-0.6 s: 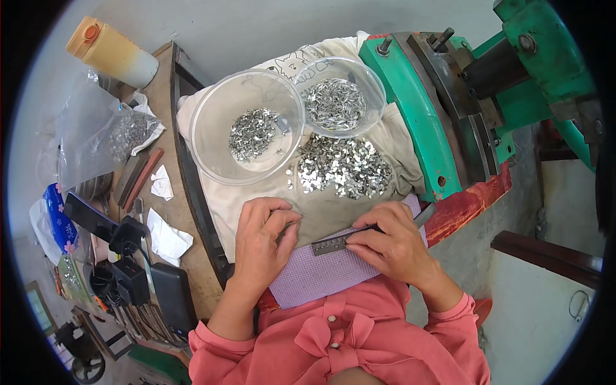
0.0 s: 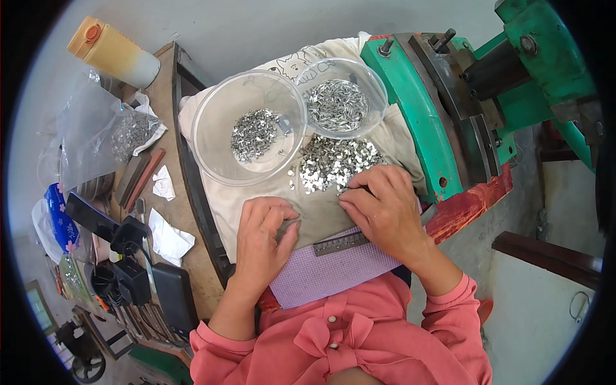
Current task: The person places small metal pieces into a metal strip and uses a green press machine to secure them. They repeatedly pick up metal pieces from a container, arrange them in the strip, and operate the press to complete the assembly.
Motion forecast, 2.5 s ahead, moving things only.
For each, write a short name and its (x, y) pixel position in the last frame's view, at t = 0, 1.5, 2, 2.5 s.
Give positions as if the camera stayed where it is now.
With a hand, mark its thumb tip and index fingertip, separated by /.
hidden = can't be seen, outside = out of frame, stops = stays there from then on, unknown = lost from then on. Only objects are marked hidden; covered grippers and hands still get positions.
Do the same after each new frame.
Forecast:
small silver metal piece: (341, 193) (350, 218) (358, 235) hidden
left hand: (293, 227)/(292, 216) (322, 249)/(321, 244) (330, 254)/(330, 244) (335, 255)/(333, 240)
right hand: (348, 204)/(352, 199) (357, 221)/(364, 213) (365, 235)/(370, 228) (346, 195)/(347, 189)

